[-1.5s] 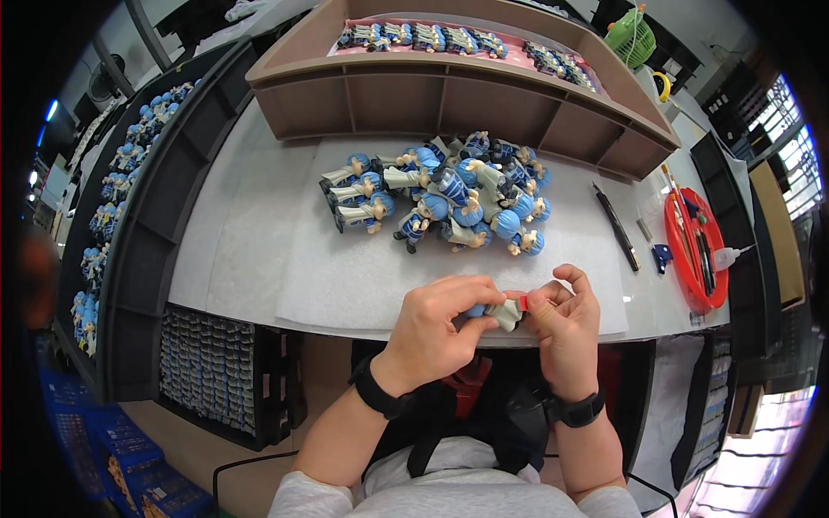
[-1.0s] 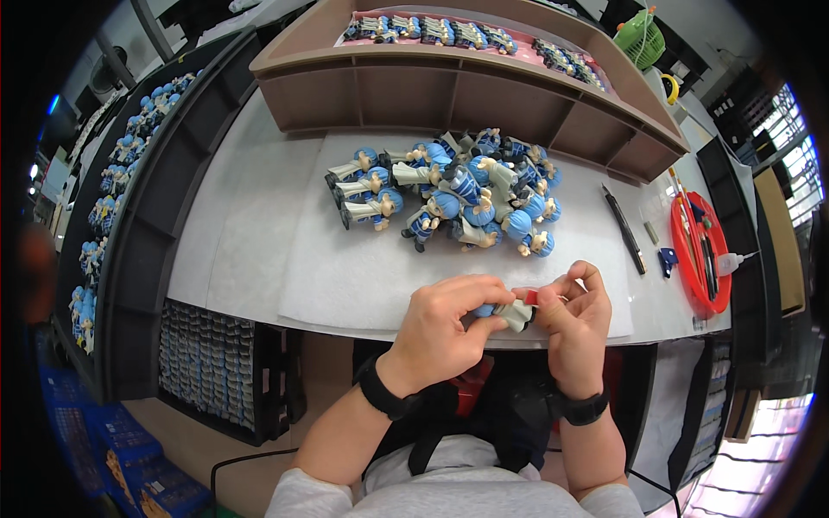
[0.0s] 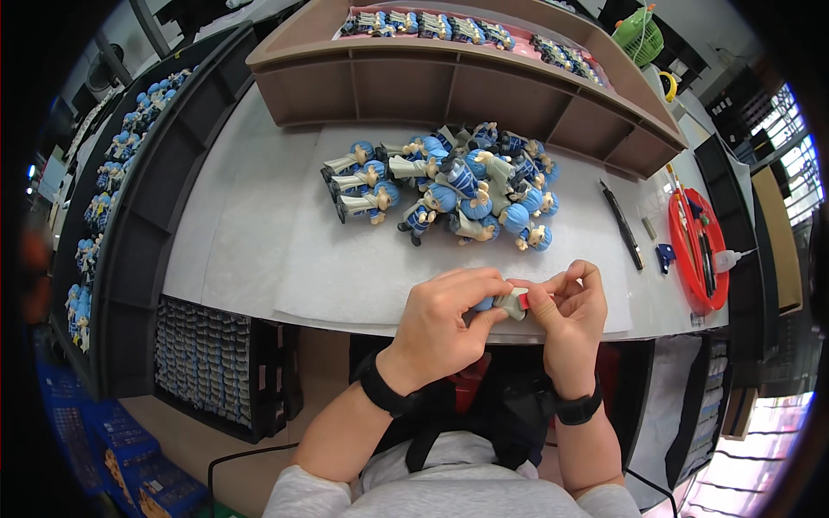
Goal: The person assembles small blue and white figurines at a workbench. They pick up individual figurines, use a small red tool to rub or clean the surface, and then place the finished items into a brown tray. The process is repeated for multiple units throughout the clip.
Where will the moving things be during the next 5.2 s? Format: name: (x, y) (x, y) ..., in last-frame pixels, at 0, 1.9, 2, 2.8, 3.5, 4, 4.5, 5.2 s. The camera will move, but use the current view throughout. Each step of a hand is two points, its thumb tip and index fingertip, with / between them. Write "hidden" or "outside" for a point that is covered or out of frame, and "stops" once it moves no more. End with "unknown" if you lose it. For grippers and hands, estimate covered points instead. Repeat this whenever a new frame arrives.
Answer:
blue-haired figurine: (503, 303) (502, 306) (502, 305) (503, 304) (484, 307) (726, 345) (647, 348) hidden
small red sanding block: (523, 300) (529, 291) (530, 291) (582, 257) stops
left hand: (493, 313)/(506, 290) (493, 314)/(505, 288) (493, 315)/(504, 288) (494, 316)/(503, 290) (478, 322)/(482, 291) (446, 306)/(457, 270) (438, 301)/(449, 273) (497, 315)/(504, 295)
right hand: (534, 286)/(563, 274) (536, 283)/(565, 272) (538, 280)/(565, 269) (580, 264)/(590, 248) (501, 316)/(500, 291) (729, 354)/(729, 350) (649, 354)/(652, 351) (674, 344)/(670, 344)

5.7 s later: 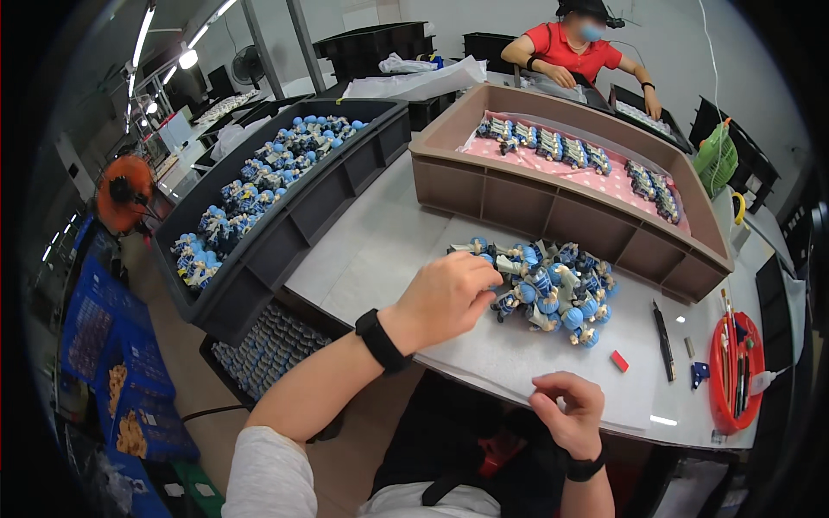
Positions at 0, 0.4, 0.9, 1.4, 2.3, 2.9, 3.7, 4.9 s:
blue-haired figurine: (470, 287) (470, 291) (533, 344) (530, 353) (537, 362) (527, 353) (691, 433) hidden
left hand: (489, 296)/(495, 285) (462, 305)/(479, 277) (523, 348)/(532, 311) (519, 346)/(526, 321) (519, 357)/(533, 341) (514, 354)/(518, 318) (481, 332)/(487, 313) (506, 362)/(510, 334)
right hand: (531, 397)/(537, 383) (521, 383)/(525, 371) (531, 375)/(538, 343) (528, 382)/(549, 341) (532, 377)/(544, 354) (550, 372)/(546, 349) (695, 442)/(705, 419) (694, 469)/(695, 465)

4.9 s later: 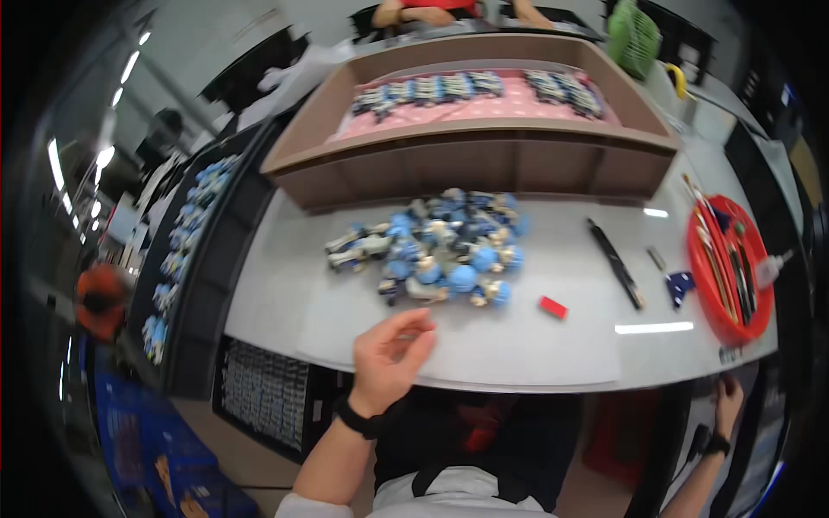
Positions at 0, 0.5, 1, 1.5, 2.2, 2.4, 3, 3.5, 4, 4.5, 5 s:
blue-haired figurine: (358, 253) (358, 253) (364, 250) (416, 324) (431, 330) (426, 330) (427, 335) (433, 335) (443, 354) (735, 397) hidden
left hand: (426, 340)/(422, 310) (407, 325)/(409, 305) (366, 267)/(364, 243) (409, 333)/(408, 289) (409, 324)/(420, 298) (414, 326)/(419, 300) (408, 327)/(417, 301) (411, 323)/(421, 305) (385, 331)/(383, 302) stops
right hand: (721, 382)/(722, 376) (498, 395)/(497, 376) (430, 366)/(429, 354) (434, 356)/(435, 313) (439, 362)/(449, 312) (437, 368)/(447, 313) (443, 353)/(454, 307) (460, 336)/(450, 315) (473, 363)/(466, 341) (737, 400)/(737, 398) (715, 377)/(715, 384)

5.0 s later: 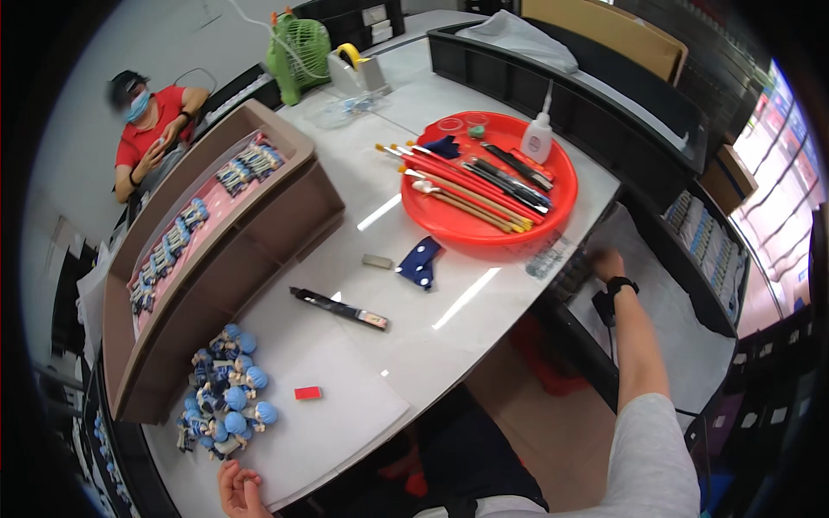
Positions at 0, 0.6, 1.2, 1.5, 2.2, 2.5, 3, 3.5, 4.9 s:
blue-haired figurine: (181, 434) (181, 434) (195, 455) (263, 494) (306, 438) (307, 441) (310, 447) stops
black utility knife: (339, 310) (339, 310) (339, 310) (339, 310) (345, 279) (310, 404) (319, 424) (318, 427) (328, 436)
left hand: (247, 479)/(233, 463) (207, 469)/(197, 457) (203, 467)/(190, 444) (275, 510)/(242, 466) (322, 459)/(292, 411) (318, 463)/(294, 415) (317, 467)/(303, 422) stops
right hand: (589, 253)/(595, 256) (582, 267)/(581, 253) (402, 411)/(391, 399) (337, 421)/(318, 402) (340, 282)/(329, 266) (317, 411)/(289, 397) (320, 444)/(286, 439) (315, 453)/(296, 445) (320, 451)/(304, 445)

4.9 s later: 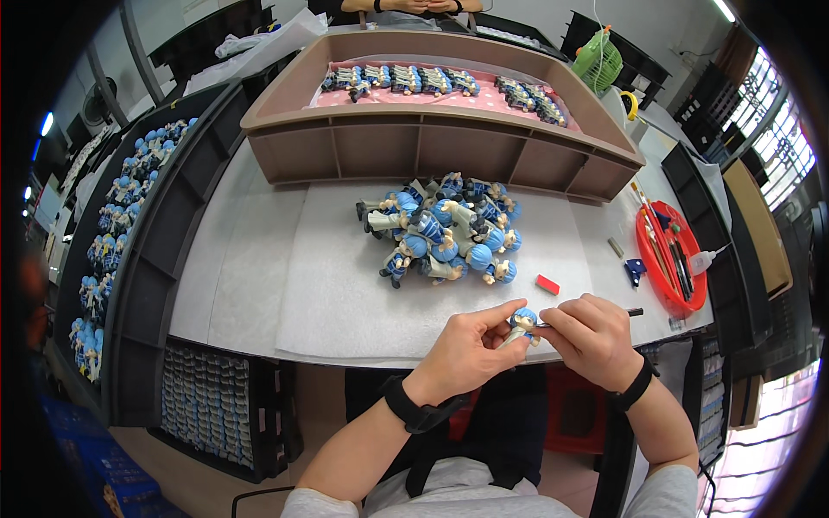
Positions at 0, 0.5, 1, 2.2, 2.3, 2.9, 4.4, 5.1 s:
blue-haired figurine: (519, 329) (522, 324) (510, 327) (492, 318) (490, 318) (504, 317) (498, 324) (508, 325)
black utility knife: (588, 320) (583, 249) (590, 248) stops
left hand: (522, 346)/(525, 305) (522, 342)/(523, 301) (513, 339)/(509, 298) (482, 311)/(482, 287) (482, 312)/(481, 288) (497, 323)/(500, 291) (495, 339)/(495, 290) (505, 341)/(501, 293)
right hand: (543, 331)/(553, 317) (576, 252)/(569, 227) (577, 276)/(569, 268) (520, 332)/(520, 304) (518, 331)/(519, 303) (522, 348)/(540, 294) (505, 343)/(518, 296) (552, 295)/(556, 266)

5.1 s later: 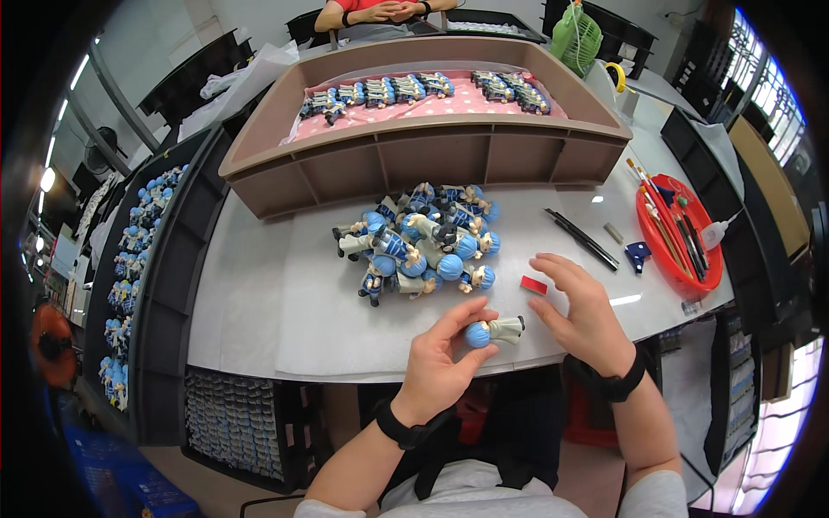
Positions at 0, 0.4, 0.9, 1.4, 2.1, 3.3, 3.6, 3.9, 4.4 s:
blue-haired figurine: (494, 332) (499, 332) (503, 336) (501, 333) (513, 286) (566, 282) (666, 277) (749, 325) (685, 351)
small red sanding block: (534, 285) (551, 313) (534, 327) hidden hidden hidden hidden (546, 292) (546, 292)
left hand: (492, 348)/(483, 299) (498, 354)/(490, 302) (500, 355)/(496, 307) (502, 347)/(496, 305) (525, 300)/(509, 277) (546, 251)/(548, 266) (502, 295)/(513, 285) (484, 312)/(493, 294) (438, 333)/(443, 314)
right hand: (539, 296)/(539, 264) (560, 307)/(552, 287) (538, 329)/(542, 306) (527, 312)/(544, 302) (568, 221)/(568, 222) (576, 268)/(572, 270) (685, 291)/(674, 277) (754, 331)/(750, 325) (687, 354)/(689, 353)

